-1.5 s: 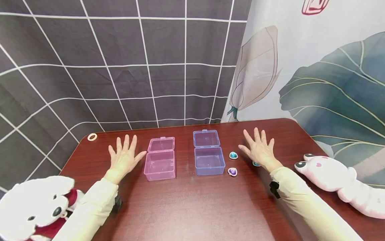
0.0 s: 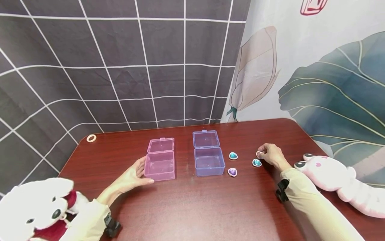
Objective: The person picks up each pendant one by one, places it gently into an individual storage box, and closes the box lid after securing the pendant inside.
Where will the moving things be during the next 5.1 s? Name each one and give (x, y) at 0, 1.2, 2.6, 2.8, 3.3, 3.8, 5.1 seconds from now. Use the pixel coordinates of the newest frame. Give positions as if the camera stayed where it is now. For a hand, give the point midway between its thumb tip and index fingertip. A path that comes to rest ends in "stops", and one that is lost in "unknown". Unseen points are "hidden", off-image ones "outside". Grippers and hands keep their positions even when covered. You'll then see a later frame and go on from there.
purple heart pendant: (259, 155) (251, 144) (153, 176) stops
purple heart pendant: (232, 172) (232, 172) (232, 172) (232, 172) (232, 172) (232, 172) (158, 155)
right hand: (262, 155) (253, 144) (153, 175) (153, 174) (180, 149) (234, 170) (162, 155)

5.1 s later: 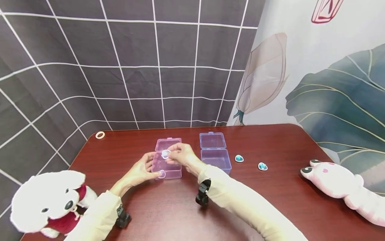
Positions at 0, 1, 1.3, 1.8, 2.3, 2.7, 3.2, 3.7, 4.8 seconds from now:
purple heart pendant: (166, 155) (159, 161) (159, 162) (160, 164) stops
left hand: (161, 165) (162, 165) (161, 165) (161, 166) (159, 164) (180, 157) (206, 162) (209, 160) (209, 161)
right hand: (170, 154) (162, 161) (162, 163) (164, 165) (169, 158) (236, 142) (265, 163) (265, 166) (210, 169)

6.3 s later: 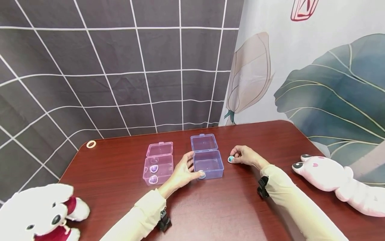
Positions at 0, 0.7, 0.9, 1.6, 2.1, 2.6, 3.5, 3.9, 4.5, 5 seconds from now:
teal heart pendant: (232, 159) (219, 148) (206, 152) (198, 163) stops
right hand: (235, 160) (223, 149) (211, 152) (201, 163) (203, 163) (207, 157) (220, 139) (221, 148) (222, 158) (222, 158)

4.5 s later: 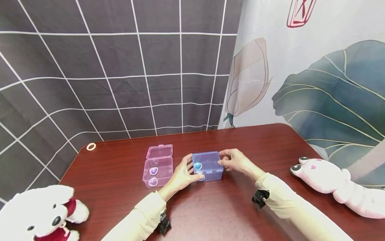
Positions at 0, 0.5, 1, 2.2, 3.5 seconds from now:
left hand: (200, 166) (199, 163) (187, 154) (152, 170) (152, 169)
right hand: (221, 160) (221, 160) (218, 143) (171, 146) (171, 167)

